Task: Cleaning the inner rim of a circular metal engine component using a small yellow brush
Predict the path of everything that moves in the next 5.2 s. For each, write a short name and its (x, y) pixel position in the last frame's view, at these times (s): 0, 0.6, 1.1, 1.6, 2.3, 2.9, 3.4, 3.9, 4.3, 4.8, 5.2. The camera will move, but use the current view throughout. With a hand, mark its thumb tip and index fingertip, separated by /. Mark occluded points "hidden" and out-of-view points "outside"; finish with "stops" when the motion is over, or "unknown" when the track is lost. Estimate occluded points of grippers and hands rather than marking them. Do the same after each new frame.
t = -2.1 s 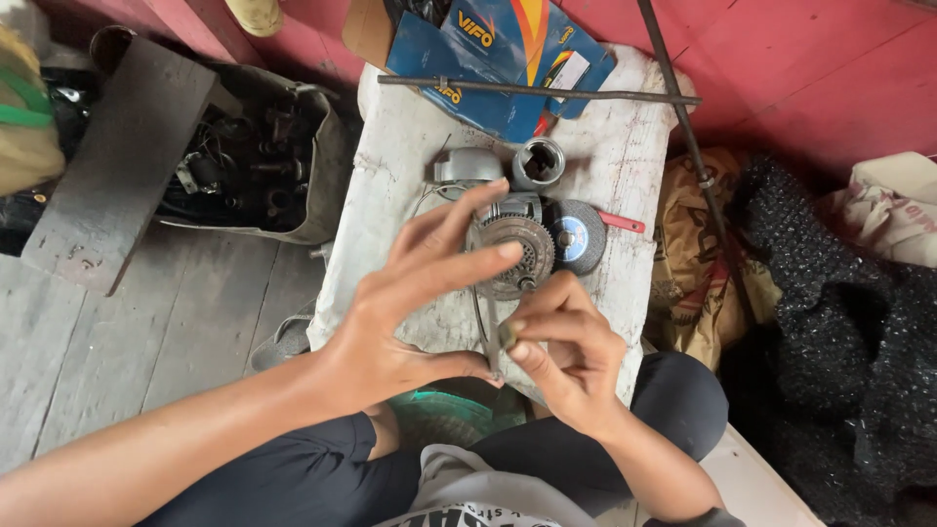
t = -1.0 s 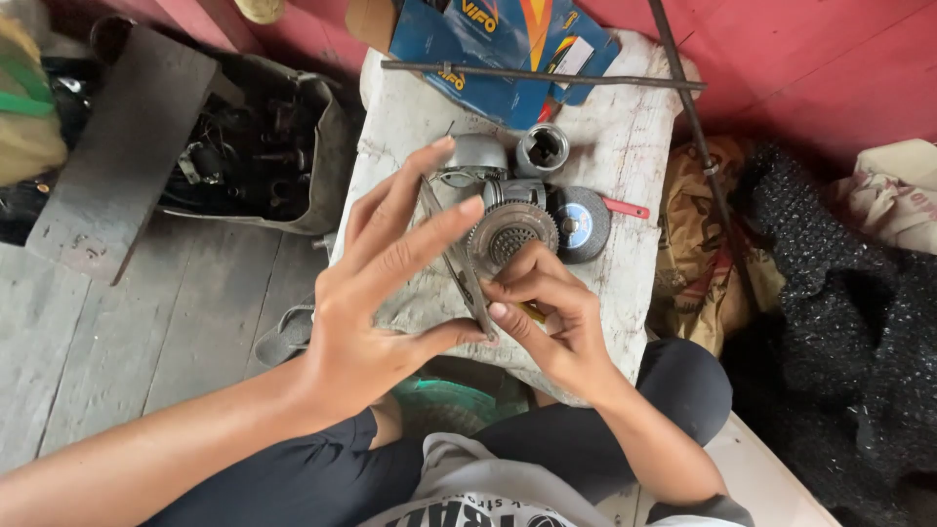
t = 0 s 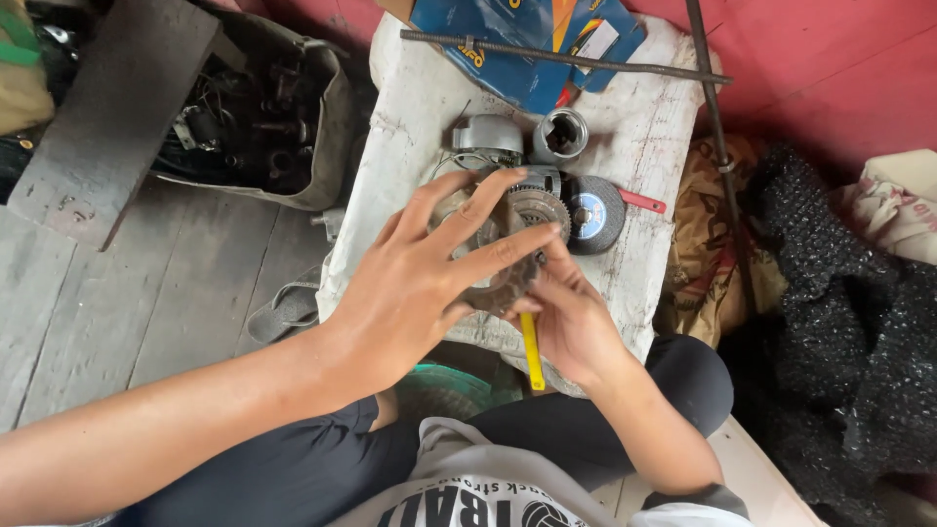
flat metal ring plate: (483, 246) (476, 265) (462, 246) (471, 240) (494, 234) (513, 260) (517, 300) (516, 276) (508, 259) stops
small yellow brush: (529, 334) (524, 322) (524, 321) (525, 327) (518, 336) (528, 318) (549, 313) (531, 268) (529, 280) (526, 279) (523, 275)
left hand: (458, 309)/(550, 234) (444, 319)/(551, 253) (445, 306)/(530, 207) (478, 316)/(518, 183) (521, 323)/(507, 148) (531, 349)/(538, 162) (520, 391)/(557, 213) (522, 364)/(539, 193) (519, 340)/(521, 182) (517, 335)/(521, 168) (513, 338)/(523, 163)
right hand: (530, 282)/(524, 230) (528, 258)/(513, 222) (525, 253)/(514, 236) (512, 273)/(503, 268) (506, 288)/(507, 268) (519, 266)/(519, 248) (527, 269)/(533, 257) (532, 293)/(535, 287) (531, 306)/(536, 296) (525, 306)/(532, 292) (523, 303)/(532, 287)

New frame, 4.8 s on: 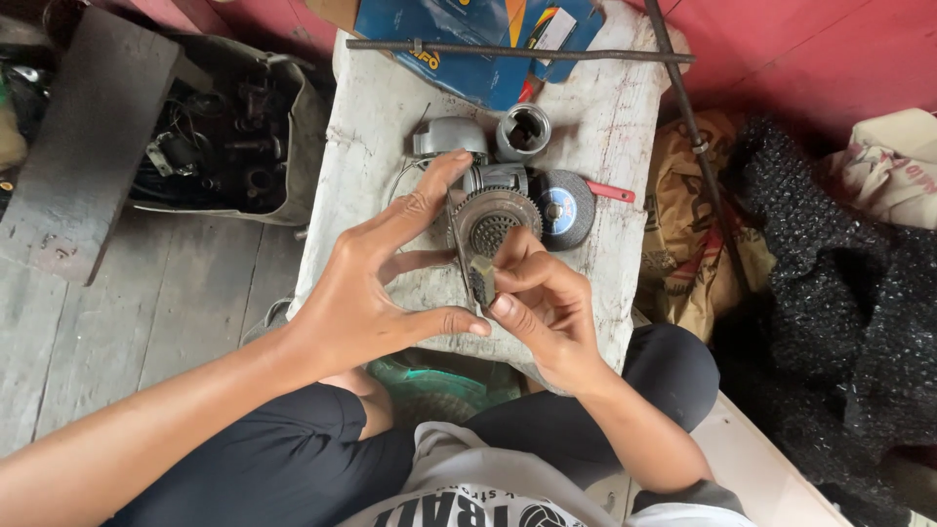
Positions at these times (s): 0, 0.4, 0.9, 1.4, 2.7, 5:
flat metal ring plate: (464, 258) (463, 258) (417, 210) (433, 260) (467, 268) (336, 262)
small yellow brush: (488, 280) (484, 276) (498, 299) (459, 250) (481, 292) hidden
left hand: (481, 338)/(466, 168) (476, 342)/(466, 163) (441, 285)/(405, 115) (454, 361)/(431, 151) (478, 363)/(476, 188) (267, 306)/(351, 134)
right hand: (490, 307)/(494, 292) (488, 304)/(494, 287) (470, 309)/(466, 299) (468, 274)/(460, 264) (489, 313)/(491, 303) unknown

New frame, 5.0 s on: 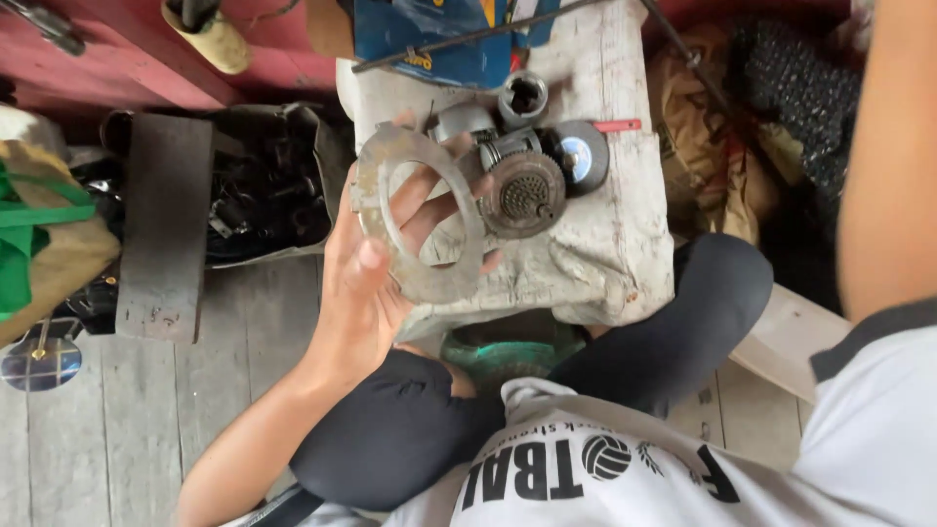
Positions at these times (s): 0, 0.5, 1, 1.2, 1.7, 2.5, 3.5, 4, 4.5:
flat metal ring plate: (420, 214) (503, 300) (482, 292) (469, 284) (519, 273) (533, 287) (513, 304) (503, 311) hidden
small yellow brush: hidden hidden hidden hidden hidden (717, 201) (539, 223) (538, 231) (545, 219)
left hand: (388, 241)/(401, 116) (480, 390)/(536, 210) (435, 372)/(531, 203) (412, 323)/(532, 192) (477, 249)/(547, 194) (484, 275)/(563, 265) (498, 246)/(548, 270) (474, 262)/(544, 300) unknown

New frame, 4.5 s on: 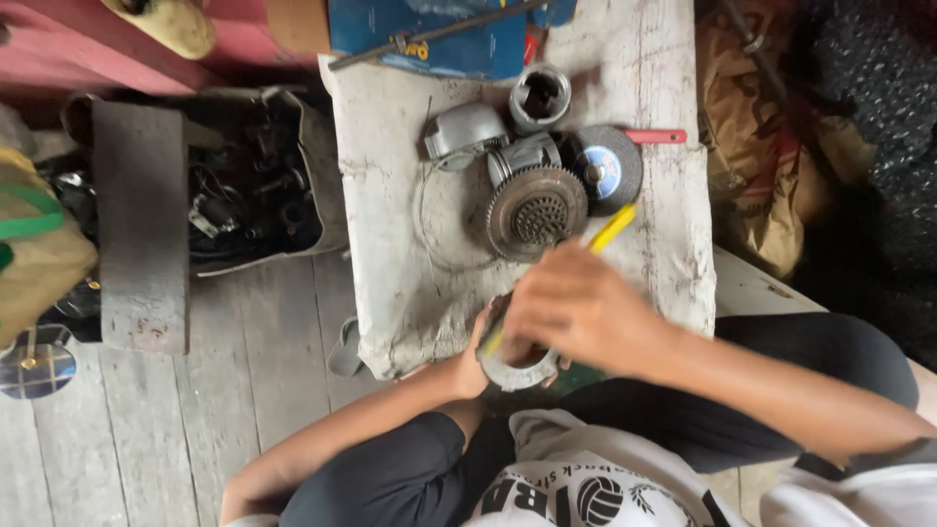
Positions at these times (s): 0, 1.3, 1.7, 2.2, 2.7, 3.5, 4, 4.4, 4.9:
small yellow brush: (559, 280) (571, 272) (586, 241) (563, 267) (572, 243) (559, 285) (565, 260) (556, 253) (573, 246)
right hand: (500, 319)/(518, 329) (507, 324)/(518, 318) (515, 285)/(525, 277) (494, 310)/(508, 307) (503, 283)/(512, 278) (491, 327)/(505, 326) (508, 304)/(507, 302) (496, 293)/(499, 294) (510, 278)/(516, 277)

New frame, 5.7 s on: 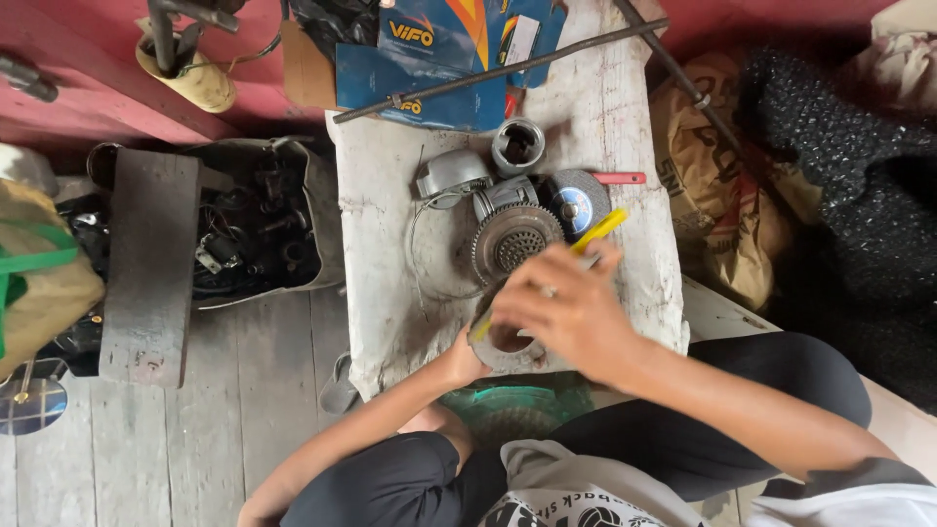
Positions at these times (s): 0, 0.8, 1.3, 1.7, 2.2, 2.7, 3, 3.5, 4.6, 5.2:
small yellow brush: (549, 275) (537, 286) (548, 269) (557, 258) (553, 264) (540, 277) (541, 280) (560, 253) (556, 257) (542, 278)
right hand: (487, 307)/(493, 307) (478, 326)/(493, 324) (489, 301)/(501, 303) (494, 288)/(507, 290) (497, 291)/(503, 293) (484, 313)/(495, 316) (485, 306)/(496, 318) (508, 282)/(514, 284) (503, 286)/(510, 292) (487, 314)/(500, 318)

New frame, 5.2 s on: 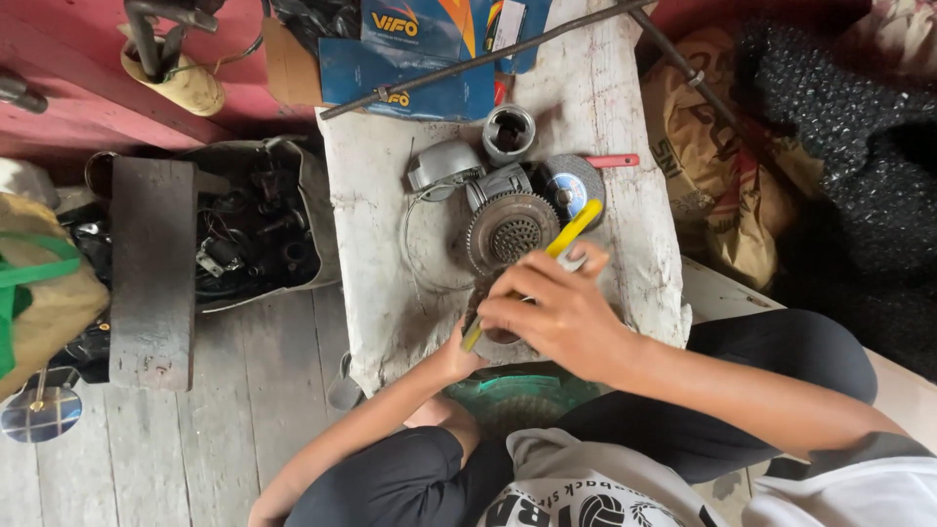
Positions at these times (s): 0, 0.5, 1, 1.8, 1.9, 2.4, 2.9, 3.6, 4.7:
small yellow brush: (531, 275) (555, 235) (537, 262) (523, 285) (520, 276) (544, 252) (537, 252) (522, 270) (547, 260)
right hand: (476, 314)/(490, 317) (495, 270)/(500, 269) (477, 301)/(491, 305) (462, 325)/(476, 319) (459, 311)/(468, 309) (476, 285)/(476, 277) (477, 290)/(484, 284) (466, 309)/(476, 319) (491, 289)/(498, 298)

